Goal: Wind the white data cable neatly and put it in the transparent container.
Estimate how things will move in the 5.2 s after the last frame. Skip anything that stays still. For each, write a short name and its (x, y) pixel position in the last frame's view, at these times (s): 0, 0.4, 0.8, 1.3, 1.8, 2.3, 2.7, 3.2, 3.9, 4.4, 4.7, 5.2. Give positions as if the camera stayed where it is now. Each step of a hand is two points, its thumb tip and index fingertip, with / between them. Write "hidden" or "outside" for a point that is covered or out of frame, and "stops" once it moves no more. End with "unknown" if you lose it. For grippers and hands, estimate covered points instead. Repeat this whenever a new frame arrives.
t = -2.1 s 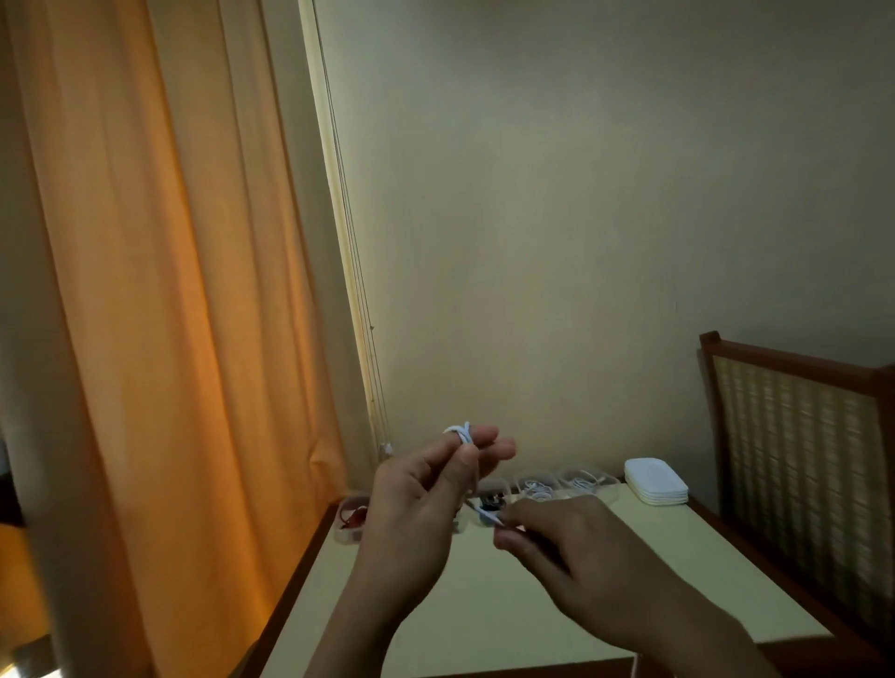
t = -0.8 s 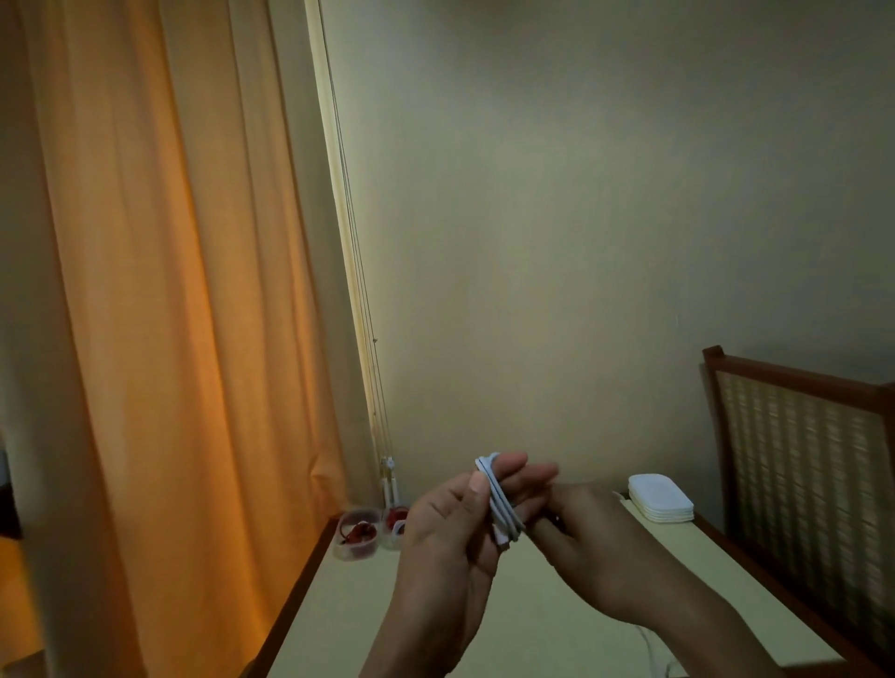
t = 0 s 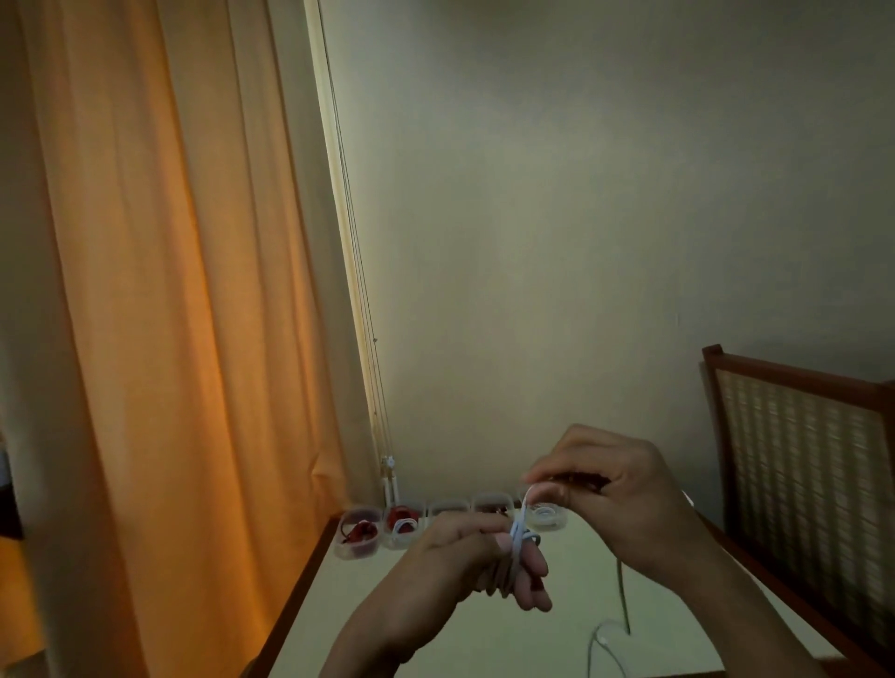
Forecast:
white data cable: (516, 542) (499, 523) (462, 481) (508, 517) (519, 567) (459, 470) (495, 549) (512, 548) (451, 498) (513, 566) (509, 567) (524, 550)
left hand: (509, 529)/(544, 561) (494, 504)/(526, 525) (443, 467)/(476, 445) (512, 518)/(532, 541) (505, 552)/(530, 590) (466, 481)/(481, 452) (486, 588)/(504, 577) (517, 606)/(540, 592) (464, 539)/(477, 477) (524, 582)/(537, 606) (518, 572)/(528, 607) (535, 554)/(557, 573)
right hand: (527, 488)/(524, 480) (525, 502)/(510, 508) (507, 556)/(520, 581) (531, 559)/(522, 566) (523, 506)/(508, 503) (515, 565)/(522, 588) (546, 550)/(540, 547) (537, 506)/(520, 499) (512, 593)/(504, 598) (534, 553)/(517, 530) (532, 564)/(497, 541) (550, 555)/(530, 534)

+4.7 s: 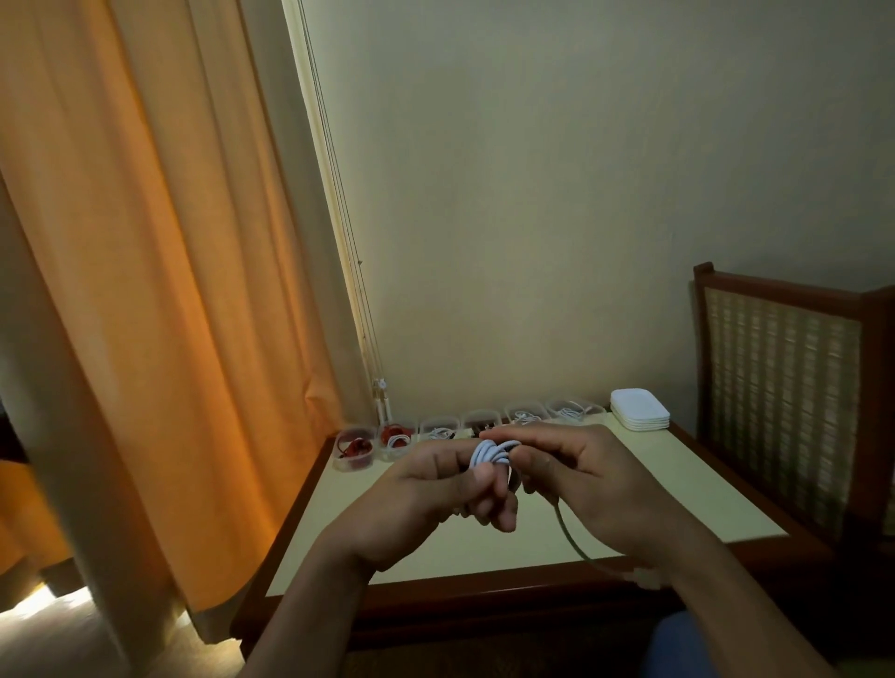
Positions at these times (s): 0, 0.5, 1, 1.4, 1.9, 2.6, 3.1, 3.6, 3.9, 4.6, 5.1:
white data cable: (491, 457) (506, 442) (526, 469) (493, 458) (498, 446) (479, 441) (529, 497) (522, 492) (516, 474) (479, 437) (484, 451)
left hand: (499, 461)/(508, 490) (516, 446)/(537, 462) (530, 455)/(533, 436) (477, 431)/(492, 414) (478, 423)/(491, 409) (458, 420)/(470, 405) (509, 471)/(529, 474) (507, 467)/(524, 471) (500, 448)/(514, 438) (466, 431)/(474, 417) (463, 432)/(488, 439)
right hand: (513, 454)/(480, 435) (530, 444)/(511, 427) (550, 449)/(538, 425) (547, 476)/(523, 454) (563, 467)/(527, 460) (596, 478)/(561, 466) (598, 449)/(601, 435) (563, 457)/(557, 443) (536, 464)/(508, 448) (581, 459)/(568, 445) (614, 465)/(610, 448)

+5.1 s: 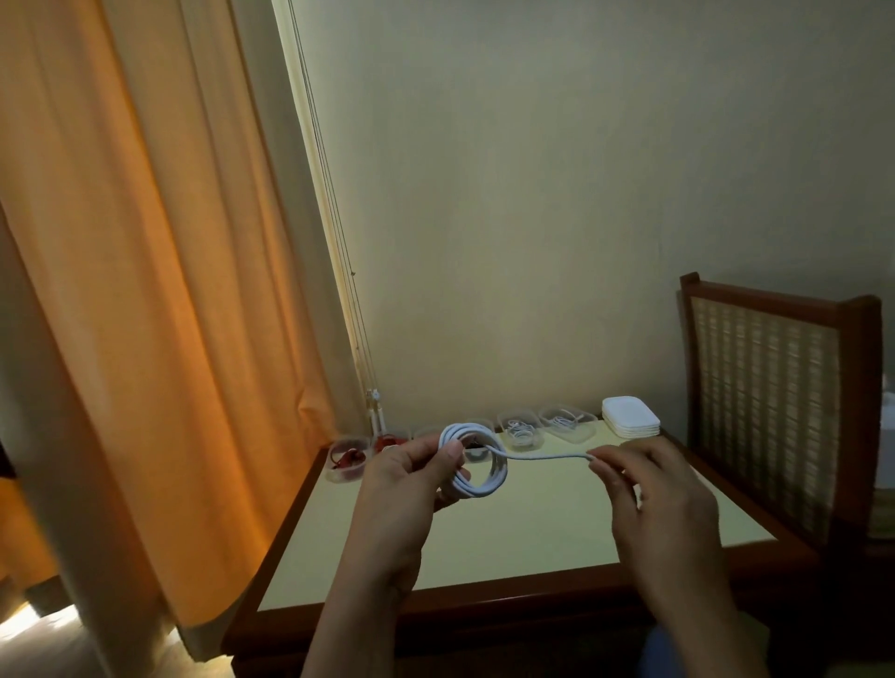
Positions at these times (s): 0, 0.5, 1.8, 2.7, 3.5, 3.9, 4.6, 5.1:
white data cable: (474, 460) (530, 492) (518, 486) (497, 479) (508, 479) (527, 503) (514, 482) (511, 480)
left hand: (454, 442)/(478, 448) (507, 464)/(535, 480) (502, 485)/(518, 455) (472, 465)/(486, 474) (488, 458)/(504, 472) (503, 474)/(526, 488) (499, 465)/(513, 455) (490, 471)/(505, 470)
right hand: (601, 473)/(597, 456) (605, 454)/(594, 440) (529, 497)/(520, 460) (575, 471)/(564, 450) (570, 482)/(569, 467) (568, 477)/(555, 465) (496, 494)/(500, 472) (518, 495)/(540, 455)

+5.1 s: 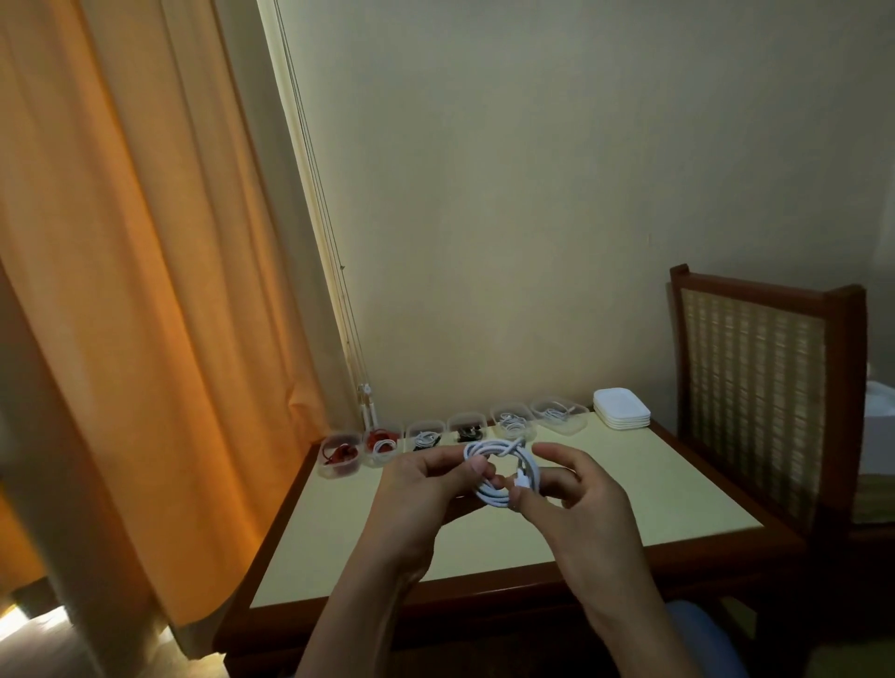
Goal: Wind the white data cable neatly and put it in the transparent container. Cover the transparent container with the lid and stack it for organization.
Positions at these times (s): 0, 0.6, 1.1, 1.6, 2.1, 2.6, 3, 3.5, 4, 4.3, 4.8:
white data cable: (502, 472) (505, 468) (495, 469) (500, 471) (522, 455) (561, 421) (563, 396) (564, 414) (563, 422) stops
left hand: (481, 463)/(496, 462) (496, 465)/(476, 431) (481, 459)/(476, 429) (475, 467)/(480, 450) (505, 457)/(504, 451) (548, 420)/(549, 420) (555, 397)/(554, 400) (558, 412)/(550, 412) (555, 412)/(551, 409) (535, 409)/(539, 408) (409, 448)/(410, 440)
right hand: (509, 487)/(530, 447) (527, 481)/(541, 474) (528, 483)/(524, 468) (552, 477)/(550, 470) (547, 461)/(550, 447) (575, 421)/(579, 411) (576, 393)/(580, 390) (577, 406)/(576, 407) (574, 418)/(577, 425) (577, 410)/(574, 411) (464, 443)/(461, 429)

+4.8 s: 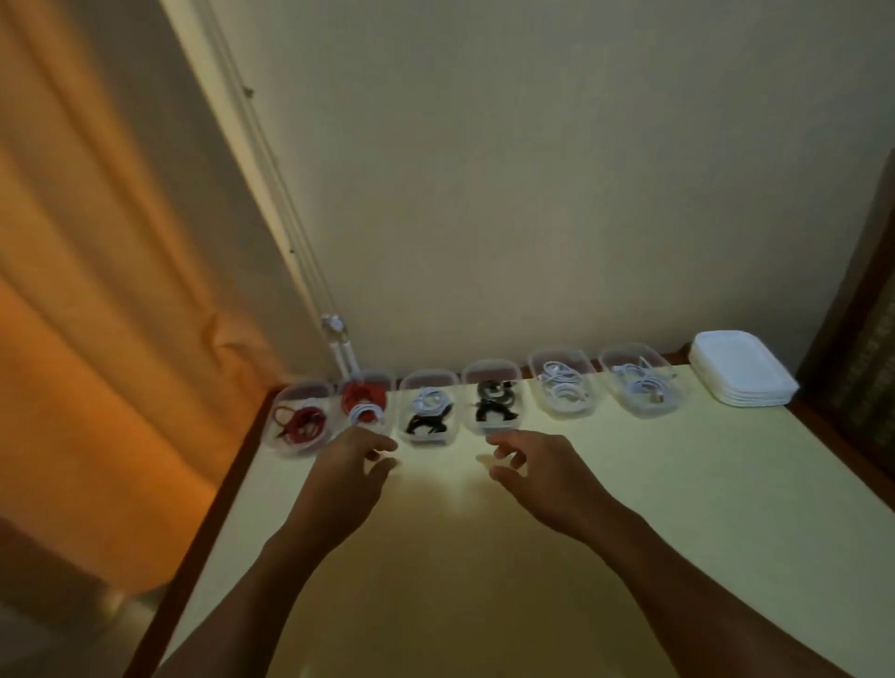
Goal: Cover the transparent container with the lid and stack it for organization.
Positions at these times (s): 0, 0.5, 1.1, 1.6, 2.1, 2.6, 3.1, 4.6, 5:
transparent container with dark red cable: (299, 421) (299, 421) (291, 459) (393, 548) (506, 604) (506, 603) (552, 583) (561, 570) (560, 571)
white plastic lid: (743, 362) (743, 362) (743, 362) (743, 362) (743, 362) (743, 362) (743, 362) (721, 373) (728, 371)
left hand: (393, 463)/(395, 447) (250, 440)/(243, 447) (253, 488)/(251, 493) (347, 598)/(349, 603) (467, 662)/(467, 664) (475, 602)/(480, 584) (512, 554)/(510, 537) (520, 549)/(524, 544) (520, 549)/(523, 546)
right hand: (491, 466)/(486, 432) (325, 451)/(330, 442) (309, 470)/(313, 481) (428, 587)/(424, 587) (566, 661)/(559, 658) (627, 580)/(616, 567) (694, 414)/(695, 397) (731, 400)/(744, 407) (737, 411)/(743, 415)

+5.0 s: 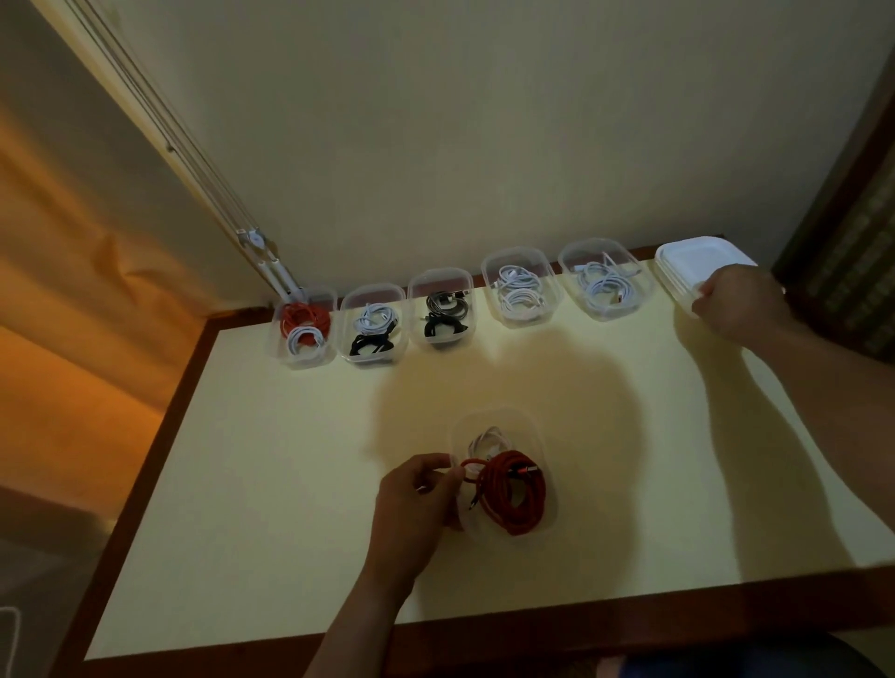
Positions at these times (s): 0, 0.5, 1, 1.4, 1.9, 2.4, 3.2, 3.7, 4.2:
transparent container with dark red cable: (505, 478) (505, 478) (502, 478) (488, 485) (493, 473) (502, 469) (503, 476) (266, 553) (196, 547)
white plastic lid: (703, 263) (710, 263) (680, 252) (493, 461) (492, 461) (501, 461) (502, 468) (261, 546) (192, 539)
left hand: (457, 465)/(461, 460) (456, 467)/(461, 460) (454, 471)/(457, 462) (437, 482)/(449, 478) (453, 461)/(449, 454) (457, 456)/(439, 439) (446, 464)/(438, 472) (199, 548)/(194, 561) (122, 535)/(127, 539)
right hand: (705, 306)/(710, 310) (709, 306)/(725, 313) (689, 298)/(690, 293) (481, 544)/(489, 548) (523, 481)/(523, 464) (546, 467)/(545, 443) (533, 473)/(545, 486) (287, 559)/(296, 570) (198, 551)/(204, 574)

